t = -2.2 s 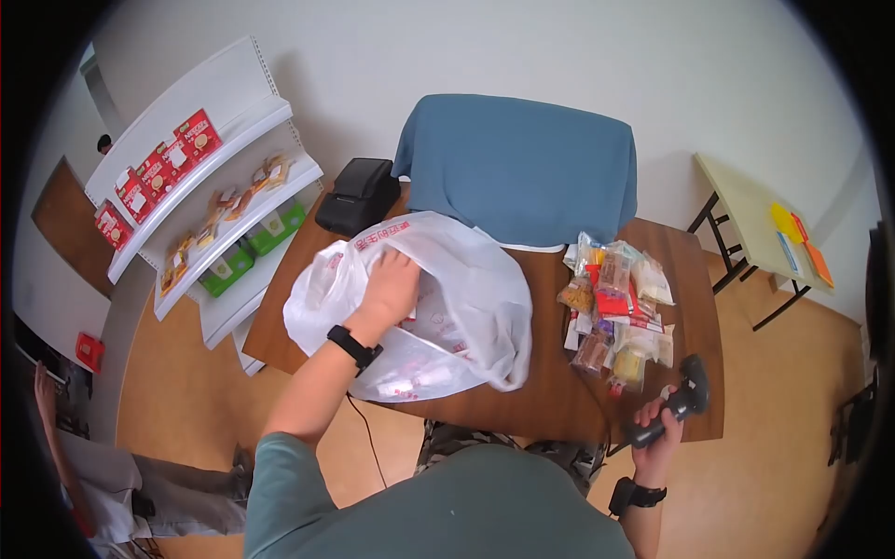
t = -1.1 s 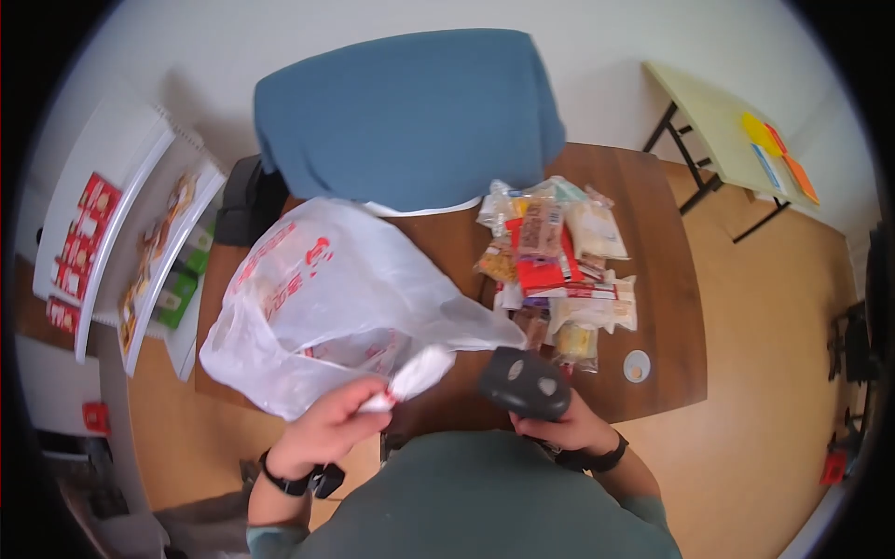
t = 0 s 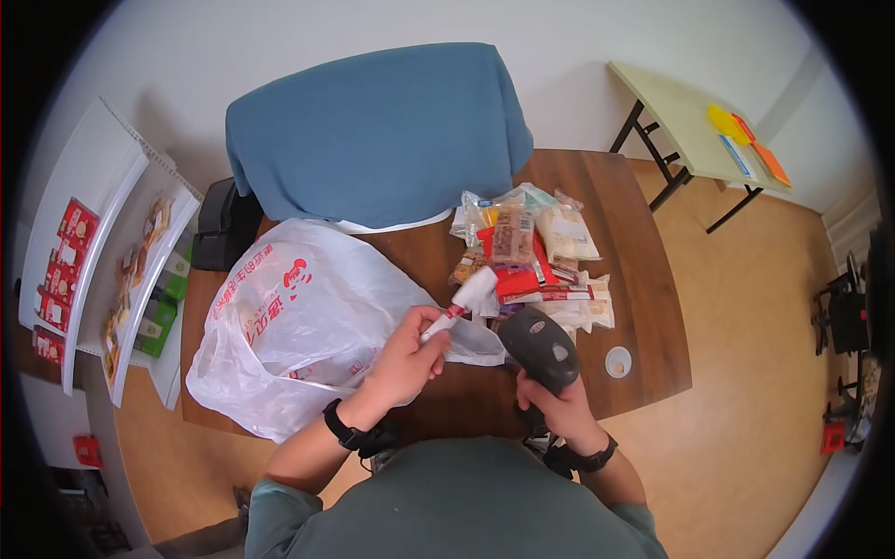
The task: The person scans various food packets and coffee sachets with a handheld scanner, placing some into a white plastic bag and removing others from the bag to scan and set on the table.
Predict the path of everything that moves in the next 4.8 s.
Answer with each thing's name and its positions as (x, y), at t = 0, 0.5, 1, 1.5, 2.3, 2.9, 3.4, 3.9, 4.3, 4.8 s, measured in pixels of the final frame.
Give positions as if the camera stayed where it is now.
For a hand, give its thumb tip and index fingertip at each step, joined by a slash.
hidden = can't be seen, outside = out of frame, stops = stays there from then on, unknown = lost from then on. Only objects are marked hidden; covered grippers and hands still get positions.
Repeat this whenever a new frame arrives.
black handheld barcode scanner: (538, 351) (539, 354) (529, 356) (556, 352) (521, 375) (522, 366) (519, 368) (515, 379) (526, 376) (524, 381)
red coffee stick sachet with white label: (461, 303) (436, 282) stops
red coffee stick sachet: hidden hidden hidden hidden (341, 426) (439, 351) (427, 289) stops
left hand: (445, 340)/(445, 322) (455, 352)/(466, 318) (314, 346)/(313, 339) (292, 351)/(279, 335) (337, 447)/(341, 430) (418, 367)/(416, 349) (426, 328)/(422, 306) (309, 366)/(304, 368) (298, 303)/(288, 283) (292, 288)/(277, 271)
right hand: (523, 390)/(518, 364) (520, 391)/(522, 377) (517, 397)/(511, 364) (539, 393)/(537, 361) (516, 418)/(515, 402) (510, 403)/(503, 385) (509, 409)/(504, 386) (506, 423)/(499, 397) stops

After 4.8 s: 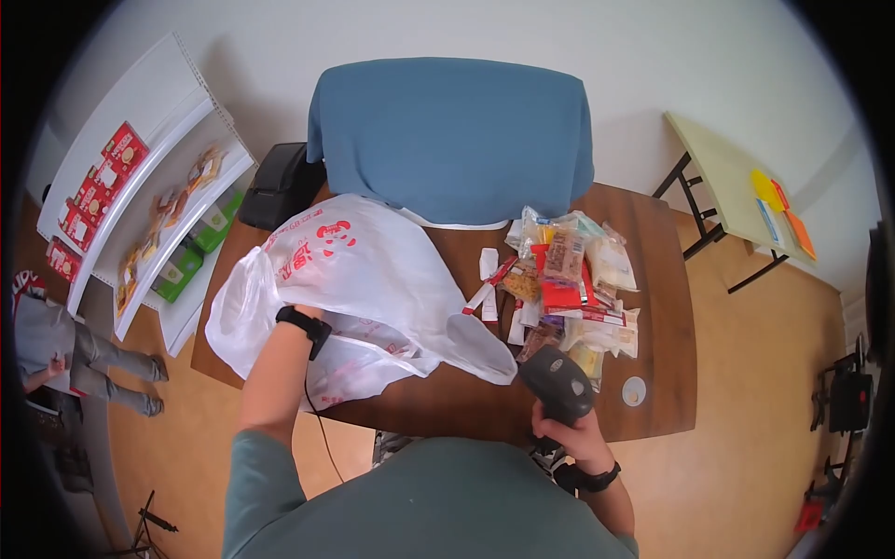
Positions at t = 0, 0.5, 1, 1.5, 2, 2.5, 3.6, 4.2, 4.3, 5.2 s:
black handheld barcode scanner: (558, 386) (561, 384) (541, 386) (551, 385) (530, 395) (524, 405) (543, 391) (532, 386) (535, 384) (560, 381)
orange-edged bread packet: hidden hidden (371, 362) (427, 344) (454, 336) (459, 334) (479, 259) (471, 265) stops
left hand: (340, 261)/(328, 241) (391, 301)/(384, 270) (366, 397)/(364, 338) (400, 361)/(458, 345) (435, 351)/(481, 343) (460, 349)/(481, 321) (483, 268)/(486, 254) (365, 334)/(362, 337) (360, 318)/(357, 322) (355, 251)/(358, 240)
right hand: (541, 425)/(538, 397) (544, 427)/(542, 395) (530, 428)/(528, 404) (539, 423)/(538, 405) (523, 434)/(522, 419) (522, 446)/(518, 417) (529, 431)/(530, 414) (519, 425)/(521, 410) (521, 425)/(521, 408) (539, 414)/(540, 405)

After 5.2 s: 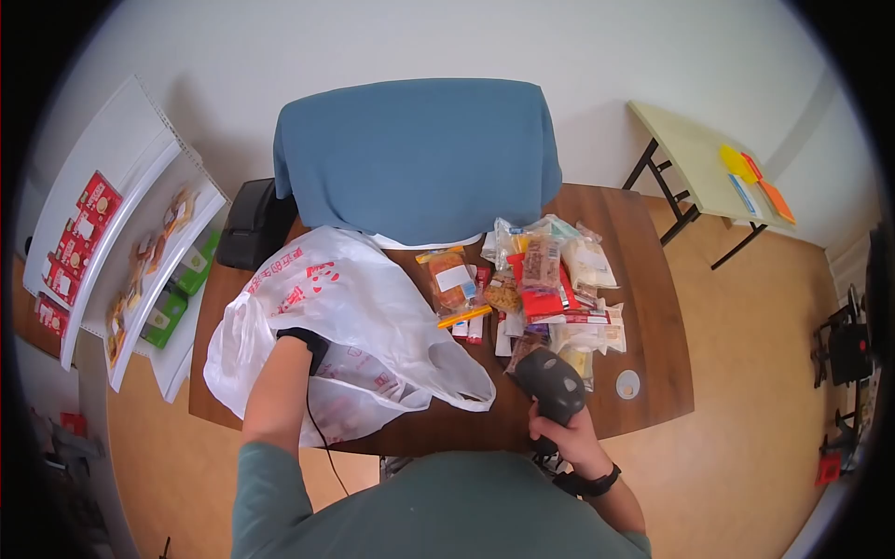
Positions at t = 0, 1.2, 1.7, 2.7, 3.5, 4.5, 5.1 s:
black handheld barcode scanner: (551, 387) (536, 384) (532, 395) (541, 389) (540, 388) (544, 386) (549, 389)
white-backed coffee stick sachet: hidden (426, 446) (465, 352) (472, 290) (483, 290) stops
left hand: (335, 284)/(337, 272) (404, 476)/(415, 436) (441, 384)/(444, 354) (480, 323)/(477, 292) (357, 341)/(356, 323) (359, 358)/(367, 346) (353, 392)/(349, 384)
right hand: (534, 422)/(535, 413) (524, 422)/(520, 392) (521, 433)/(518, 417) (529, 424)/(525, 410) (526, 426)/(522, 402) (529, 426)/(526, 398) (535, 428)/(533, 399)

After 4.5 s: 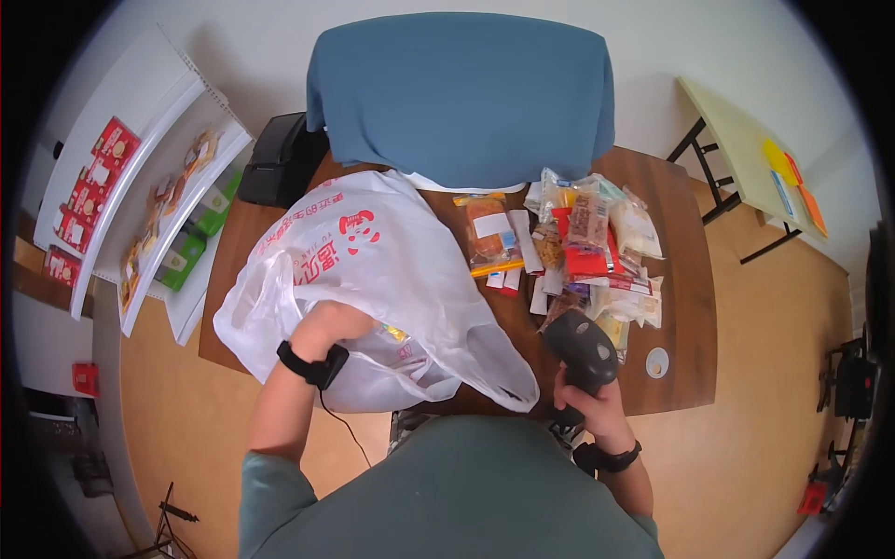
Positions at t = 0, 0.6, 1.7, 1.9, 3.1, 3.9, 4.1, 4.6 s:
black handheld barcode scanner: (582, 352) (587, 356) (555, 377) (565, 367) (567, 355) (580, 356) stops
yellow snack packet: (393, 333) (403, 342) (477, 307) (483, 307) (523, 247) stops
left hand: (385, 303)/(394, 291) (375, 339)/(370, 330) (453, 285)/(508, 302) (470, 293)/(506, 309) (365, 314)/(373, 315) (351, 274)/(349, 249) (355, 277)/(356, 249) (419, 318)/(421, 284)
right hand: (561, 393)/(561, 363) (567, 397)/(569, 365) (546, 418)/(543, 400) (550, 410)/(548, 395) (551, 399)/(546, 364) (562, 399)/(560, 366) stops

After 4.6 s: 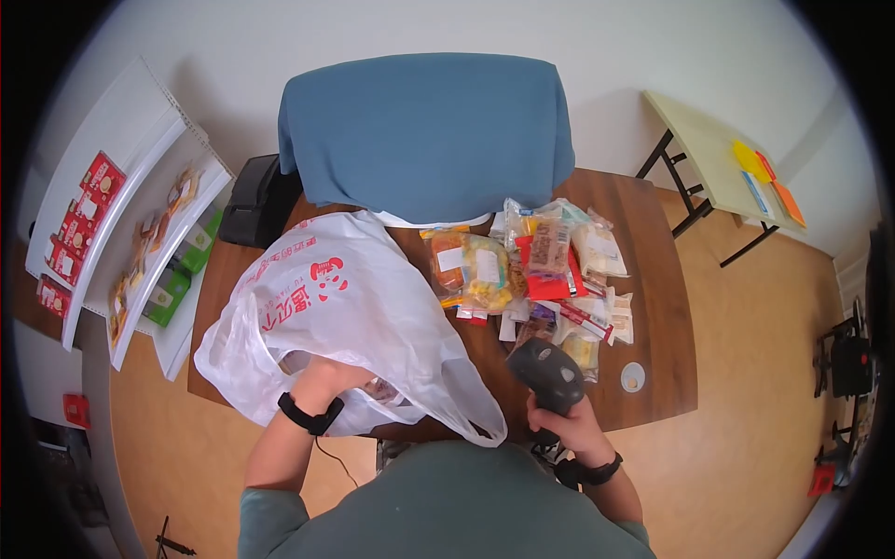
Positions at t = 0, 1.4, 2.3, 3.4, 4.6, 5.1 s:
pale wafer packet: hidden (465, 347) (478, 249) stops
clear packet of brown snack: hidden hidden hidden (370, 397) (520, 257) (500, 274)
left hand: (391, 352)/(391, 320) (439, 377)/(464, 318) (407, 333)/(419, 313) (348, 427)/(338, 383) (515, 285)/(511, 233) (363, 393)/(356, 401)

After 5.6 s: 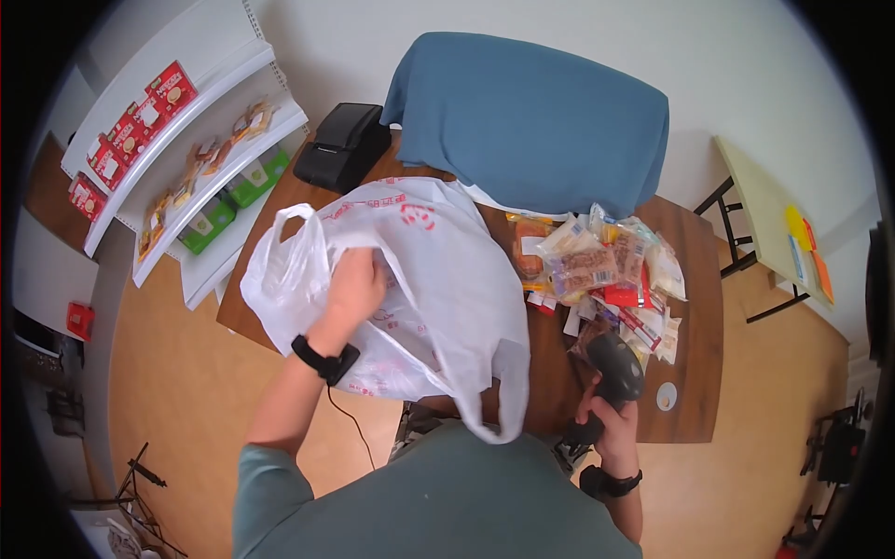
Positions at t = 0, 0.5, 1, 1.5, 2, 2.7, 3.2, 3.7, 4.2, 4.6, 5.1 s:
black handheld barcode scanner: (611, 372) (618, 378) (607, 376) (601, 372) (613, 376) (610, 422) (608, 423) (627, 404) (624, 406) (649, 390) (647, 396)
white plastic bag with red print: (399, 291) (403, 286) (397, 282) (427, 287) (435, 289) (446, 282) stops
red Nescafe stick sachet: hidden hidden hidden hidden (399, 299) (480, 349) (562, 370) (600, 382) (644, 332) (672, 305) (665, 290)
left hand: (375, 264)/(377, 249) (379, 260)/(375, 239) (337, 296)/(336, 275) (382, 266)/(378, 247) (388, 320)/(380, 294) (471, 376)/(480, 346) (542, 357)/(555, 366) (573, 375)/(587, 375) (613, 336)/(622, 318) (650, 325)/(646, 272) (559, 394)/(591, 402)
right hand: (593, 401)/(597, 378) (597, 404)/(603, 383) (586, 406)/(590, 382) (581, 403)/(584, 379) (590, 406)/(597, 380) (583, 449)/(592, 421) (587, 453)/(593, 435) (607, 435)/(610, 419) (612, 438)/(614, 421) (626, 420)/(631, 398) (616, 421)/(624, 397)

